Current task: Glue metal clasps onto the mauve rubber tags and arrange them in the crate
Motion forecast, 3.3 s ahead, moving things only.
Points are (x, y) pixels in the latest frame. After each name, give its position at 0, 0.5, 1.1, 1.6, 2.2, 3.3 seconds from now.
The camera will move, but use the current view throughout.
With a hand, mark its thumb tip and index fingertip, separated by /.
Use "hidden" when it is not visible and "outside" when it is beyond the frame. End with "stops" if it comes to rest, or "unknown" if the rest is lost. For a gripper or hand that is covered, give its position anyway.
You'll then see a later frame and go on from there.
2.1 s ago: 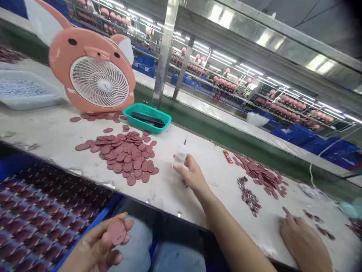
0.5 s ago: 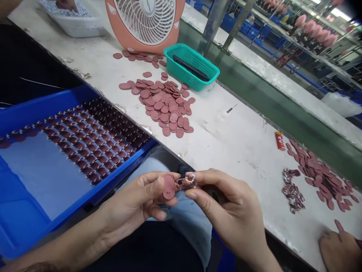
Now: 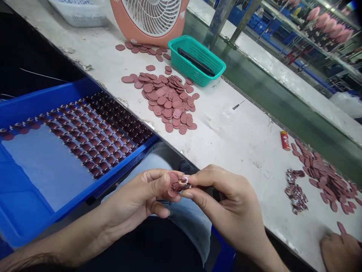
mauve rubber tag: (173, 184) (173, 184) (166, 193) (163, 188) (169, 180) (170, 176)
small metal clasp: (182, 183) (180, 185) (178, 216) (172, 205) (175, 186) (174, 177)
left hand: (176, 173)/(181, 183) (177, 173)/(180, 184) (172, 206)/(180, 188) (167, 194)/(176, 186) (174, 173)/(175, 177) (173, 173)/(175, 172)
right hand: (182, 190)/(183, 188) (181, 191)/(178, 188) (185, 218)/(165, 202) unknown

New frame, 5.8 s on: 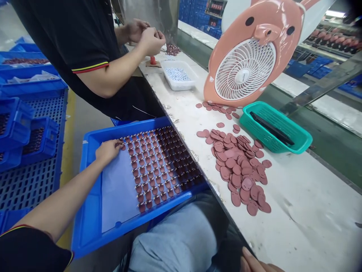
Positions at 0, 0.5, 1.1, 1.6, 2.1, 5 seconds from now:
mauve rubber tag: (122, 147) hidden hidden hidden hidden (191, 230)
small metal clasp: (120, 144) hidden hidden hidden hidden (191, 226)
mauve rubber tag: hidden hidden hidden (231, 201) hidden outside
small metal clasp: hidden hidden hidden (342, 191) outside outside
left hand: (127, 142)/(124, 140) (137, 135)/(130, 140) (238, 202)/(251, 193) (223, 207)/(235, 206) outside outside

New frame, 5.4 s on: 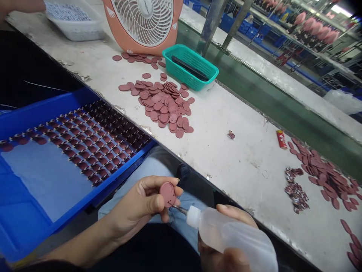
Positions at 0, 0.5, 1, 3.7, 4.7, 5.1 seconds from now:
translucent glue bottle: (234, 236) (233, 232) (239, 232) (216, 127) stops
mauve rubber tag: (167, 193) (165, 192) (165, 191) hidden (174, 204) (172, 199)
small metal clasp: hidden hidden hidden (248, 165) (183, 204) (180, 201)
right hand: (236, 239)/(218, 208) (220, 247)/(216, 206) (242, 241)/(223, 203) (249, 159)/(241, 155) (184, 214)/(179, 207) (180, 209)/(176, 204)

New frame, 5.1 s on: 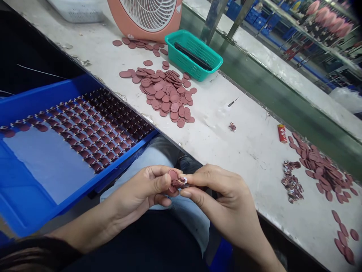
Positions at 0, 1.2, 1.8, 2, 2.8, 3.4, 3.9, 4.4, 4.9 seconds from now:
mauve rubber tag: (173, 181) (171, 180) (165, 191) (163, 195) (164, 174) (166, 174) (162, 172) (159, 173) (159, 152)
small metal clasp: (180, 181) (177, 182) (175, 212) (171, 221) (170, 184) (171, 181) (167, 176) (163, 174) (164, 156)
left hand: (176, 175)/(180, 181) (174, 172)/(175, 182) (172, 209)/(178, 184) (170, 219)/(174, 187) (167, 176)/(173, 169) (168, 171)/(174, 169) (162, 170)/(171, 173) (159, 170)/(166, 170) (137, 155)/(159, 150)
right hand: (180, 189)/(176, 184) (177, 190)/(171, 185) (183, 213)/(169, 204) unknown

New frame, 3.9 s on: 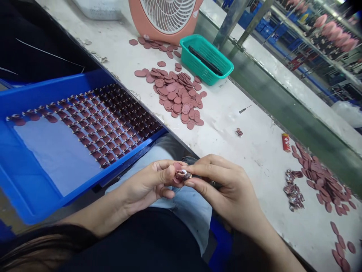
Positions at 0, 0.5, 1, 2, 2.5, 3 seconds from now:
mauve rubber tag: (178, 171) (172, 171) (159, 149) (28, 131) (53, 128) hidden
small metal clasp: (183, 175) (176, 172) (163, 154) (31, 127) (46, 125) hidden
left hand: (180, 169)/(184, 172) (177, 168)/(179, 169) (158, 152)/(172, 149) (43, 120)/(40, 119) (55, 123)/(48, 117) (64, 106)/(71, 96)
right hand: (187, 180)/(179, 172) (180, 175)/(172, 172) (183, 163)/(177, 155) unknown

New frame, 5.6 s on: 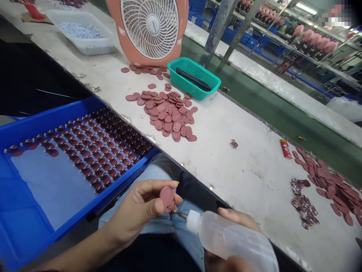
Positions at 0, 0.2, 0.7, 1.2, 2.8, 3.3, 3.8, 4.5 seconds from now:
translucent glue bottle: hidden (236, 241) (238, 241) (238, 241) (209, 144) stops
mauve rubber tag: (167, 199) (167, 199) (166, 197) (165, 198) hidden hidden hidden (165, 211)
small metal clasp: hidden hidden hidden hidden (285, 104) (281, 114) (274, 145) (171, 218)

